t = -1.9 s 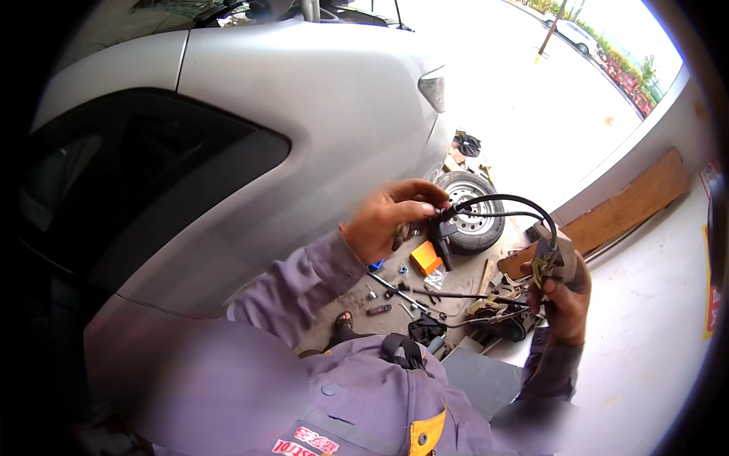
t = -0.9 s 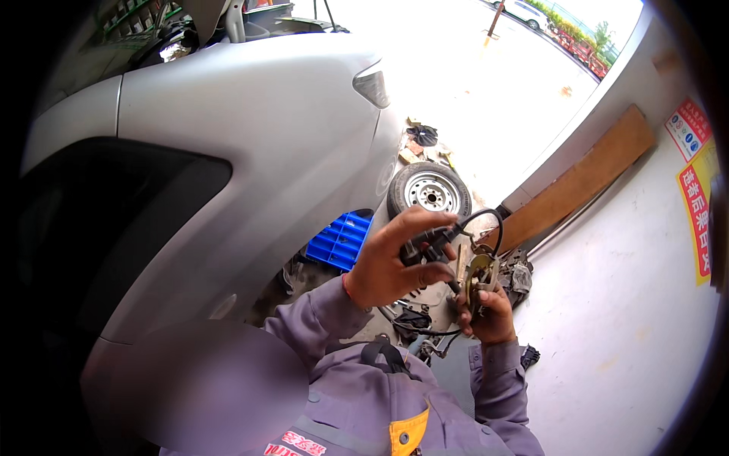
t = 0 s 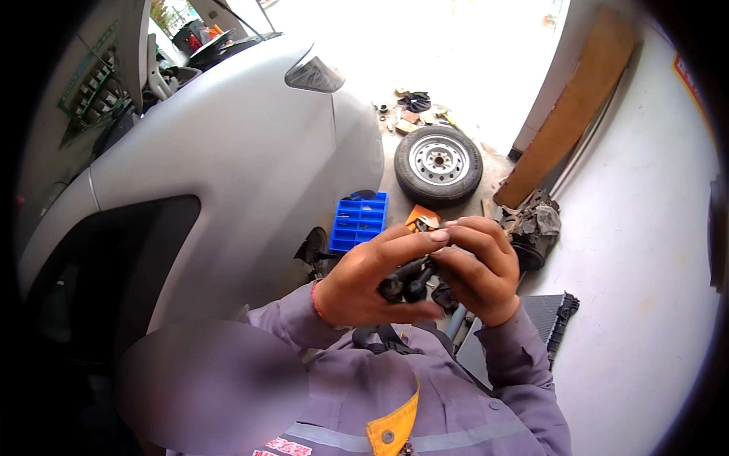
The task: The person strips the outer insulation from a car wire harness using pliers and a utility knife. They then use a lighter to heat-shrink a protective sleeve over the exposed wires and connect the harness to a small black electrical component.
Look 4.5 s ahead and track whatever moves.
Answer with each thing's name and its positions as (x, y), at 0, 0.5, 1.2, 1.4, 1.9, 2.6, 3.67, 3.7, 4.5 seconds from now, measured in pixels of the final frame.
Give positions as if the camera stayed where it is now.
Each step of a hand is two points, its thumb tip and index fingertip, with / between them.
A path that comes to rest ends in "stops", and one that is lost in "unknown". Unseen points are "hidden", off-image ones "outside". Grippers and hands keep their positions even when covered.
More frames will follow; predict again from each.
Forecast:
wire harness with grey corrugated sleeve: (426, 237) (438, 257) (449, 238) (460, 240) (461, 242) (456, 250) (477, 275) (475, 271) (461, 248)
black wire harness with gold brackets: (415, 280) (446, 283) (424, 270) (433, 257) (423, 264) (439, 257) (492, 272) (489, 262) (468, 221)
left hand: (432, 318)/(446, 237) (442, 337)/(471, 229) (423, 211)/(443, 200) (436, 232)/(454, 214) (428, 228)/(449, 226) (416, 234)/(428, 232) (346, 150)/(368, 131) (336, 145)/(359, 125) (223, 140)/(244, 107)
right hand: (439, 258)/(437, 246) (453, 261)/(458, 240) (447, 270)/(449, 257) (446, 265)/(451, 252) (451, 268)/(451, 252) (445, 266)/(464, 236) (507, 295)/(478, 269) (501, 293)/(485, 268) (543, 259)/(543, 261)

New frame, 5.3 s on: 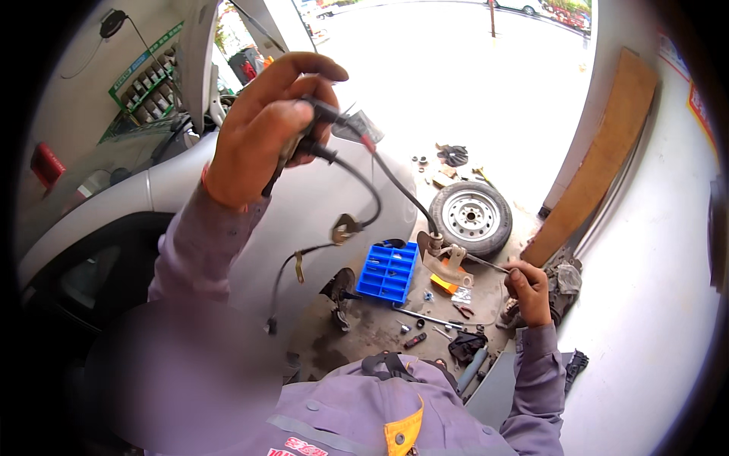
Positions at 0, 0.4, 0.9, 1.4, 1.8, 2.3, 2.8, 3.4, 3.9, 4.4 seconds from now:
wire harness with grey corrugated sleeve: (442, 258) (482, 224) (456, 230) (407, 220) (418, 234) (435, 255) (485, 260) (465, 248) (468, 242) (454, 222)
black wire harness with gold brackets: (344, 230) (504, 277) (434, 256) (389, 251) (426, 261) (446, 272) (502, 278) (482, 275) (475, 266) (464, 249)
left hand: (303, 105)/(340, 76) outside outside outside (171, 110)/(211, 62) (230, 214)/(250, 181) (298, 263)/(314, 250) (254, 227)/(266, 213) (241, 225)/(253, 211) (233, 188)/(248, 176)
right hand: (510, 271)/(501, 270) (493, 263)/(494, 262) (460, 298)/(428, 292) (439, 288)/(407, 290) (511, 276)/(498, 263) (548, 271)/(544, 264) (586, 260)/(585, 256) (589, 274)/(579, 262) (591, 260)/(578, 254) (586, 258)/(567, 242)

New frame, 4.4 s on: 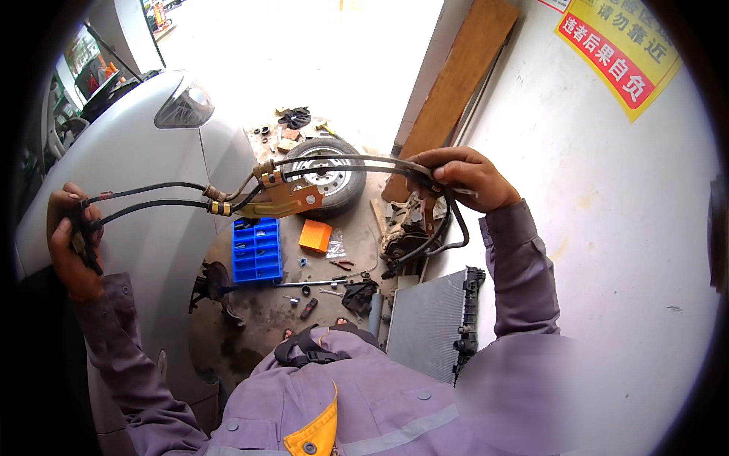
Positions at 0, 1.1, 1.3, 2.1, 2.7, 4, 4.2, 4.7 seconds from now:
wire harness with grey corrugated sleeve: (260, 174) (417, 203) (408, 195) (365, 209) (363, 199) (354, 207) (351, 210) (358, 208)
black wire harness with gold brackets: (279, 199) (393, 135) (398, 139) (363, 160) (367, 157) (364, 173) (360, 176) (366, 174)
left hand: (67, 219)/(77, 200) (321, 212)/(328, 208) (362, 253)/(364, 251) (311, 270)/(310, 261) (318, 268)/(325, 245) (326, 250)/(330, 255) (323, 246)/(326, 257) (328, 252)/(328, 252)
right hand: (435, 174)/(409, 164) (410, 95)/(384, 87) (423, 103)/(402, 94) (377, 125)/(363, 112) (375, 124)/(361, 116) (383, 142)/(368, 140) stops

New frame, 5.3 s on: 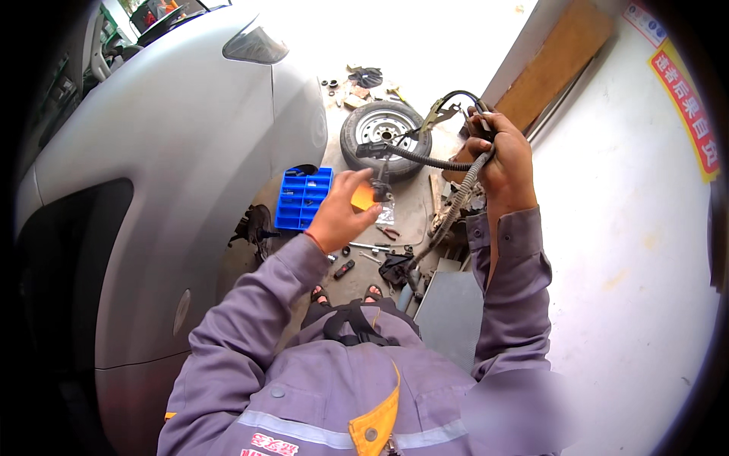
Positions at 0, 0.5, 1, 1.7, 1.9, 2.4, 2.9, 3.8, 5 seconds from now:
wire harness with grey corrugated sleeve: (465, 189) (467, 167) (458, 176) (415, 195) (402, 210) (388, 236) (383, 271) (384, 269) (332, 282)
black wire harness with gold brackets: (469, 128) (473, 115) (465, 129) (435, 187) (404, 226) (383, 222) (387, 248) (392, 258) (397, 287)
left hand: (375, 207)/(370, 171) (443, 205)/(459, 197) (437, 197)/(446, 211) (393, 203)/(408, 210) (383, 214)/(394, 223) (373, 242)/(379, 255) (372, 269)/(372, 270) (380, 287)/(375, 281) (320, 293)/(320, 287)
right hand: (489, 114)/(477, 107) (495, 95)/(484, 88) (493, 112)/(482, 97) (455, 187)/(447, 178) (431, 211)/(419, 206) (412, 256)/(423, 247) (380, 275)/(385, 267) (419, 239)/(409, 247) (415, 283)/(412, 291)

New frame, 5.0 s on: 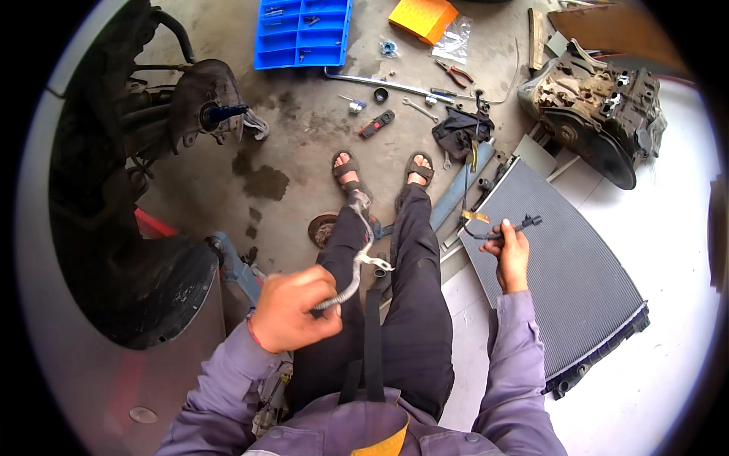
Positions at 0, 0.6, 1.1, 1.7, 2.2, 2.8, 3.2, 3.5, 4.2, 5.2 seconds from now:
wire harness with grey corrugated sleeve: (355, 274) (320, 211) (303, 217) (345, 239) (362, 226) (359, 199) (362, 178) (366, 178) (361, 120) (377, 128)
black wire harness with gold brackets: (474, 217) (459, 205) (435, 218) (423, 261) (419, 234) (419, 234) (419, 234) (419, 234) hidden hidden
red and grey handled pliers: (454, 73) (454, 73) (454, 73) (454, 73) (454, 73) (454, 73) (454, 73) (454, 73) (470, 82) (383, 140)
left hand: (329, 307)/(327, 300) (264, 293)/(245, 283) (253, 281)/(239, 275) (309, 285)/(293, 271) (333, 254)/(340, 245) (350, 195)/(351, 209) (342, 173)/(348, 185) (344, 179)/(347, 194) (327, 117)/(339, 131) (364, 133)/(369, 132)
right hand: (507, 221)/(496, 228) (480, 188)/(477, 192) (453, 227)/(455, 223) (439, 283)/(438, 282) (451, 256)/(460, 254) (367, 206)/(366, 200) (374, 199)/(379, 187) (414, 154)/(412, 148) (469, 87)/(474, 87) (391, 181)/(377, 133)

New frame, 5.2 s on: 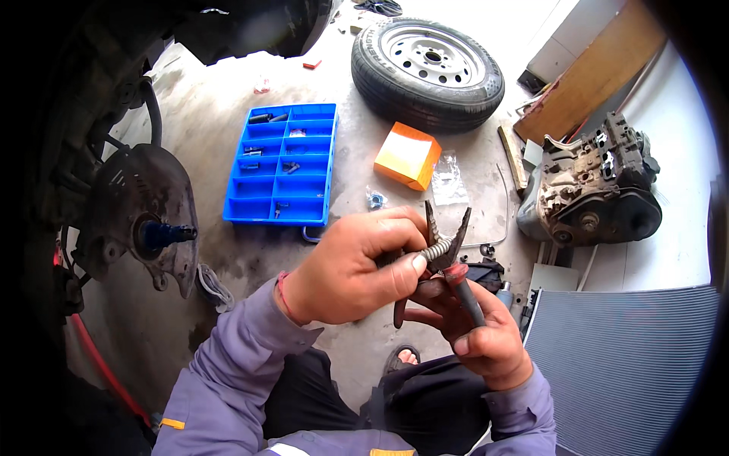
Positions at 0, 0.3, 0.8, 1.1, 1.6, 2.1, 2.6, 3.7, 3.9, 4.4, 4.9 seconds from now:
wire harness with grey corrugated sleeve: (435, 250) (430, 255) (437, 264) (433, 254) (442, 248) (440, 233) (457, 237) (451, 239) (451, 238) (449, 252) (456, 248)
red and grey handled pliers: (449, 271) (445, 272) (448, 279) (450, 271) (451, 270) (446, 261) (457, 258) (458, 256) (458, 253) (454, 271) (440, 281)
left hand: (414, 263)/(417, 265) (409, 271)/(414, 266) (415, 276)/(422, 268) (424, 260)/(431, 241) (427, 253)/(436, 242) (432, 237)/(435, 226) (447, 243)/(444, 243) (446, 251)/(448, 234) (443, 247)/(441, 232) (443, 259)/(442, 259) (427, 272)/(434, 261)
right hand: (460, 351)/(423, 272) (442, 332)/(424, 280) (421, 328)/(410, 309) (424, 315)/(420, 292) (437, 331)/(411, 274) (438, 311)/(422, 273) (445, 311)/(431, 268) (430, 284)/(431, 273) (430, 281)/(433, 274) (434, 309)/(431, 289) (428, 308)/(429, 290)

